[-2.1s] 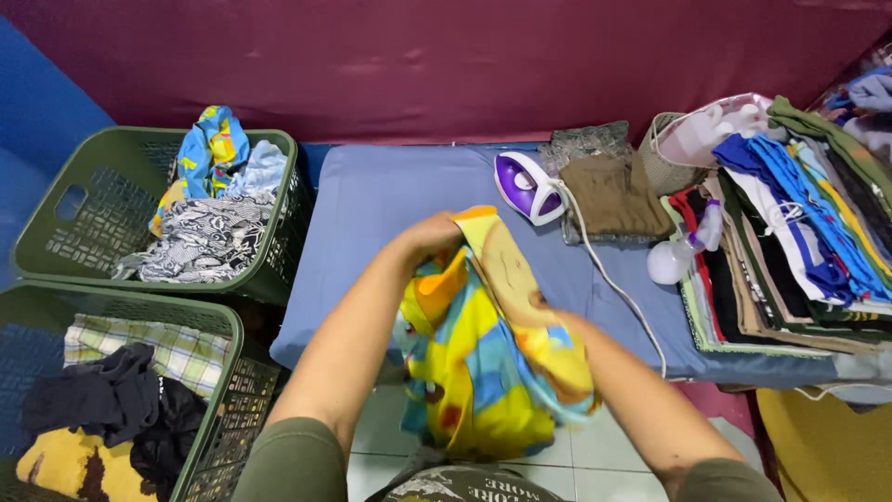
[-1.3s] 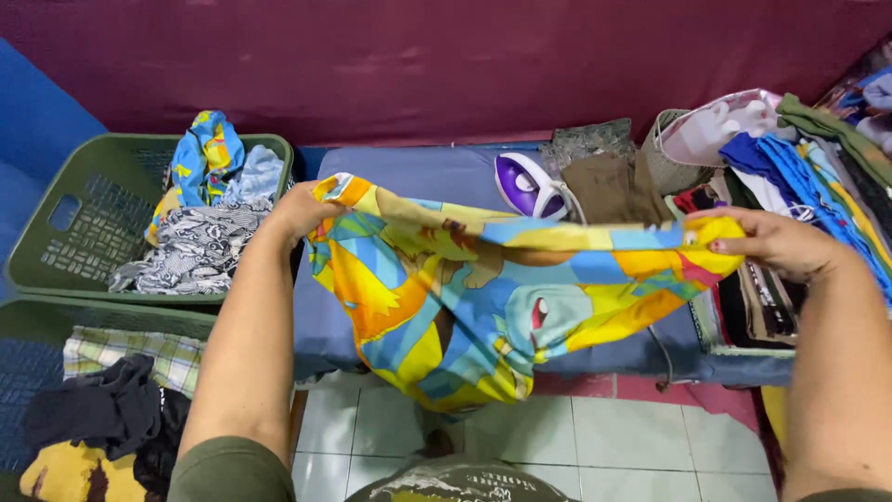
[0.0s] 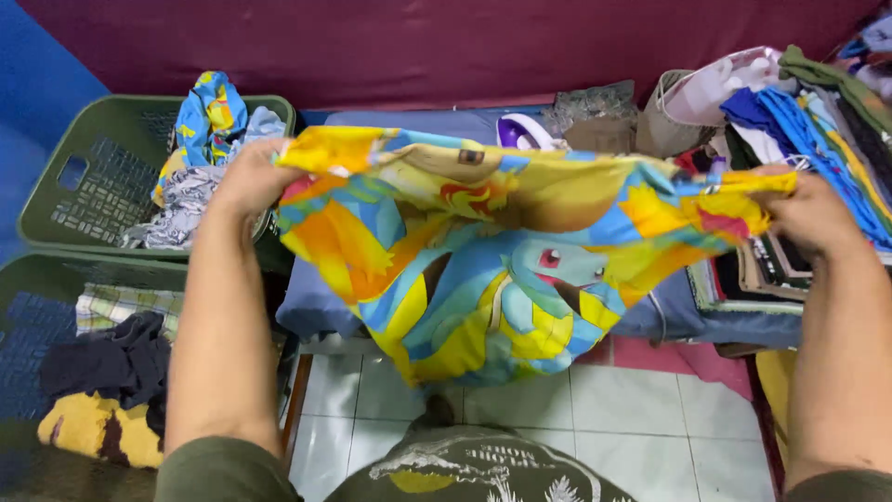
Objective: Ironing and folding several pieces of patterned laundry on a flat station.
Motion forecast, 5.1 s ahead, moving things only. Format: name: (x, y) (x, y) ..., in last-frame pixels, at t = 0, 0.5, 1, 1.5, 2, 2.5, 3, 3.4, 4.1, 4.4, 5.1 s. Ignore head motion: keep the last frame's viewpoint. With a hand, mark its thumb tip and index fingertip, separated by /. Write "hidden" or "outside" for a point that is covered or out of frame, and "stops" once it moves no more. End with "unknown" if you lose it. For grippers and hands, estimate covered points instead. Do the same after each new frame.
yellow and blue Pokémon-print cloth: (502, 244) (500, 239) (502, 238) (475, 231) (467, 245) (424, 251) (428, 268) (447, 254) (442, 268) (450, 266) (443, 243)
purple and white iron: (524, 135) (524, 135) (524, 135) (524, 135) (524, 135) (524, 135) (513, 26) outside (489, 62) (446, 63) (321, 55)
left hand: (301, 168)/(305, 168) (278, 166)/(281, 157) (268, 163)/(277, 150) (282, 129)/(281, 127) (330, 149)/(326, 143) (492, 223)/(480, 190) (511, 208)/(516, 196) (472, 178)/(471, 160) (395, 205)/(401, 196) (354, 192)/(351, 191) (314, 184)/(313, 179)
right hand: (770, 183)/(765, 181) (827, 151)/(818, 155) (788, 156)/(788, 153) (691, 146)/(685, 139) (628, 156)/(632, 151) (519, 177)/(517, 180) (531, 156)/(535, 140) (557, 118)/(577, 109) (491, 171)/(508, 165) (470, 171)/(481, 162) (374, 167)/(390, 156)

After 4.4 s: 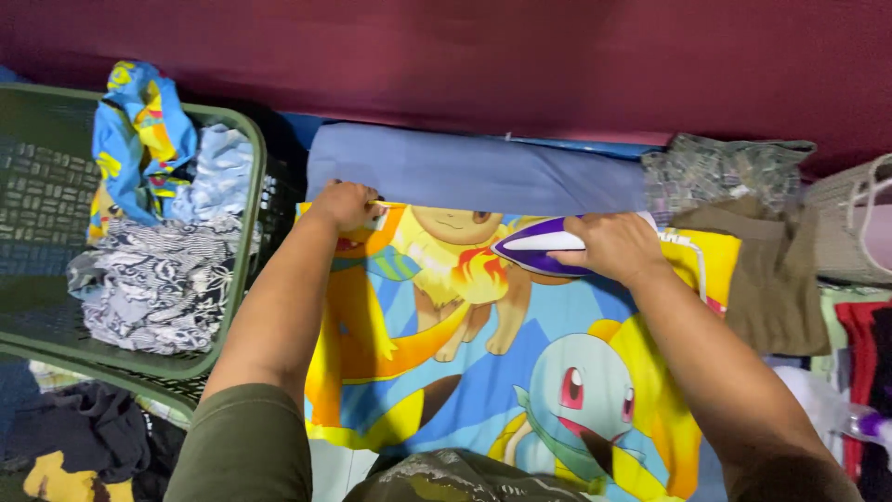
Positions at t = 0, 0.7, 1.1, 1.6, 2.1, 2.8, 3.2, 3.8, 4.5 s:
yellow and blue Pokémon-print cloth: (502, 342) (497, 331) (489, 331) (489, 331) (489, 331) (491, 319) (499, 312) (510, 323) (516, 318)
purple and white iron: (564, 247) (409, 224) (381, 211) (635, 304) (694, 290) (512, 318) (420, 316) (393, 318) (400, 309)
left hand: (378, 216)/(374, 205) (322, 209)/(321, 197) (349, 211)/(349, 195) (427, 258)/(403, 208) (426, 258)/(401, 209) (312, 299)/(278, 289) (304, 308)/(308, 301) (363, 303)/(369, 284) (381, 312)/(382, 283)
right hand: (552, 258)/(571, 232) (405, 234)/(429, 211) (379, 207)/(403, 194) (638, 288)/(672, 292) (694, 264)/(719, 262) (510, 308)/(527, 291) (421, 303)/(437, 286) (401, 300)/(423, 284) (409, 286)/(433, 271)

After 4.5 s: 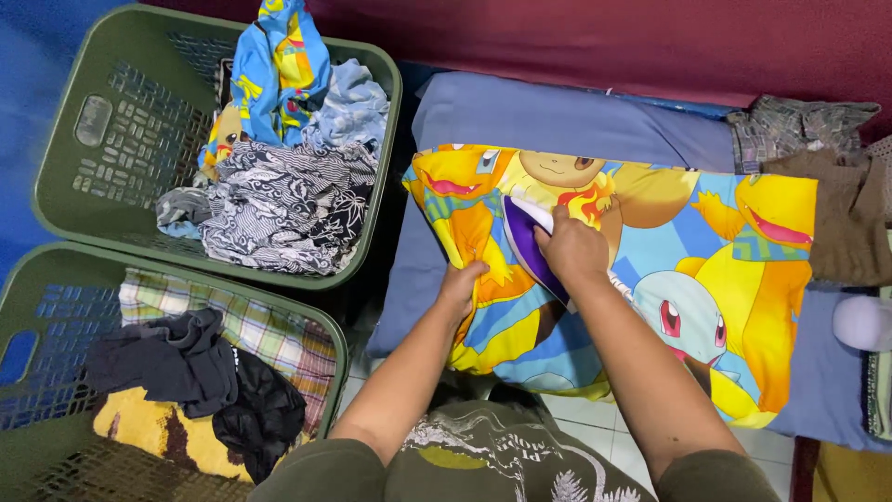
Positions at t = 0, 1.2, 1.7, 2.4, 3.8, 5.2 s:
yellow and blue Pokémon-print cloth: (613, 279) (605, 279) (595, 275) (595, 275) (595, 275) (587, 294)
purple and white iron: (541, 245) (524, 257) (471, 159) (726, 309) (686, 239) (851, 376)
left hand: (486, 266)/(482, 241) (431, 152)/(431, 148) (421, 175)/(420, 164) (504, 240)/(487, 194) (554, 236)/(550, 192) (491, 187)/(493, 173)
right hand: (536, 231)/(559, 218) (507, 260)/(524, 240) (456, 154)/(477, 139) (726, 287)/(755, 293) (692, 226)/(715, 217) (730, 220)/(729, 184)

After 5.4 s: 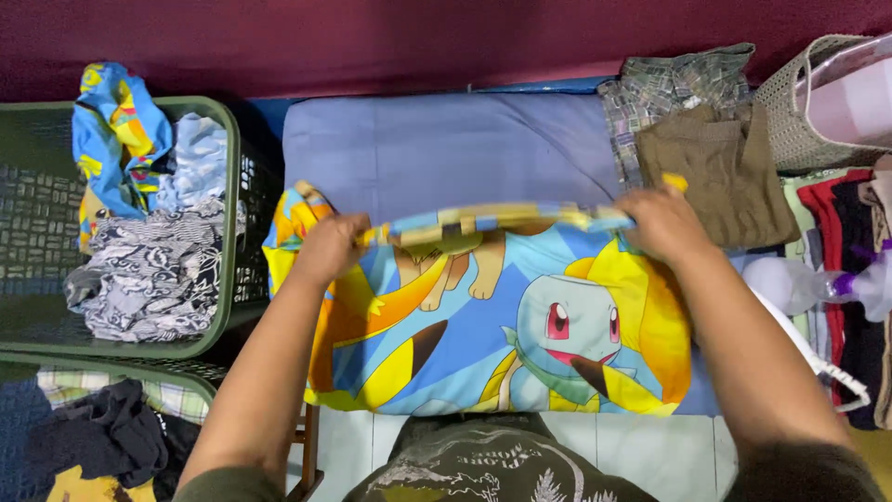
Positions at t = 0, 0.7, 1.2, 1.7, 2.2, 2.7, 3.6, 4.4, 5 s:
yellow and blue Pokémon-print cloth: (488, 307) (475, 361) (483, 377) (483, 231) (478, 227) (482, 233) (509, 255) (510, 274) (501, 254)
left hand: (365, 247)/(367, 230) (310, 300)/(314, 297) (182, 342)/(203, 319) outside (408, 166)/(406, 127) (297, 212)/(282, 192) (368, 304)/(370, 295) (418, 363)/(421, 357) (401, 322)/(398, 314)
right hand: (627, 238)/(615, 216) (667, 335)/(660, 317) (832, 319)/(810, 284) (774, 3)/outside (500, 164)/(499, 131) (538, 150)/(547, 132) (411, 330)/(407, 317) (460, 322)/(450, 306) (464, 347)/(457, 331)

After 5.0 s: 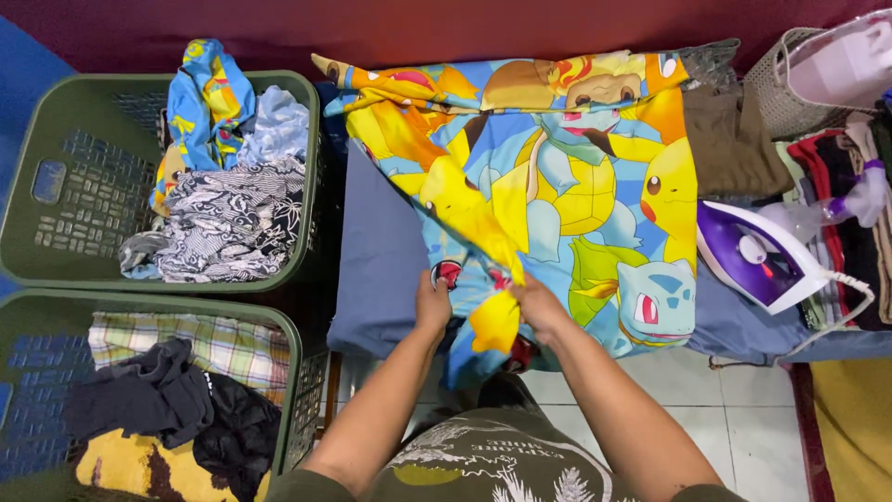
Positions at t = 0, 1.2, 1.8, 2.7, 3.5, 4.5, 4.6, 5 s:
yellow and blue Pokémon-print cloth: (537, 209) (539, 225) (537, 226) (534, 225) (501, 222) stops
purple and white iron: (760, 255) (760, 255) (760, 255) (760, 255) (760, 255) (760, 255) (760, 255) (740, 266)
left hand: (443, 278)/(440, 273) (422, 286)/(413, 270) (442, 271)/(441, 257) (416, 234)/(412, 222) (411, 189)/(390, 168) (455, 176)/(433, 149) (473, 187)/(457, 157) (566, 297)/(584, 270)
right hand: (507, 288)/(498, 278) (673, 304)/(679, 303) (661, 307)/(674, 298) (554, 290)/(559, 261) (576, 166)/(586, 140) (604, 182)/(609, 160) (649, 193)/(650, 178) (739, 253)/(755, 246)

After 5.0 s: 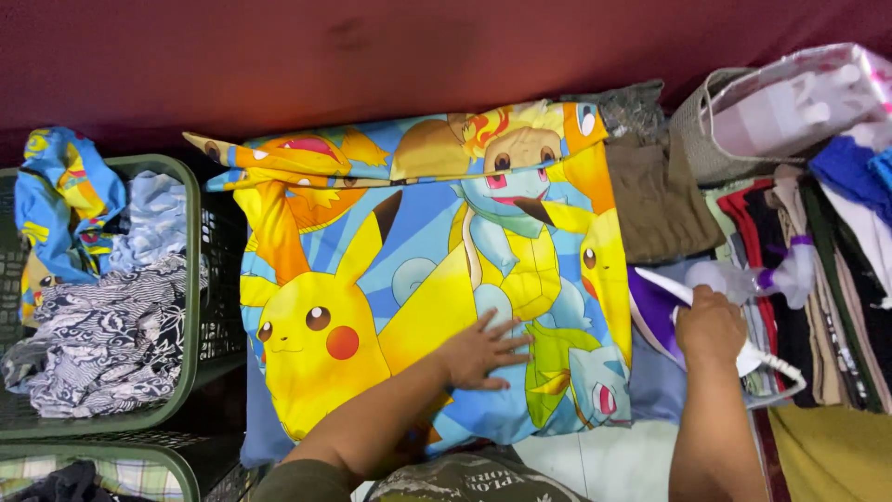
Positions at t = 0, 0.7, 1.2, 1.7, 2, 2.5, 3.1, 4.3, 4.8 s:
yellow and blue Pokémon-print cloth: (435, 286) (435, 286) (435, 286) (441, 271) (434, 261) (428, 277) stops
purple and white iron: (686, 321) (492, 283) (487, 192) (352, 211) (291, 207) (263, 206) (525, 229) (266, 333) (515, 300)
left hand: (505, 380)/(524, 345) (411, 286)/(390, 249) (306, 284)/(276, 261) (253, 231)/(236, 239) (246, 220)/(250, 206) (297, 274)/(270, 252) (301, 292)/(257, 265) (265, 368)/(248, 360) (348, 391)/(315, 355)
right hand: (685, 308)/(701, 298) (484, 275)/(497, 258) (470, 187)/(483, 163) (345, 214)/(356, 188) (286, 212)/(299, 189) (257, 204)/(266, 183) (514, 212)/(538, 194) (254, 333)/(259, 309) (505, 286)/(525, 268)

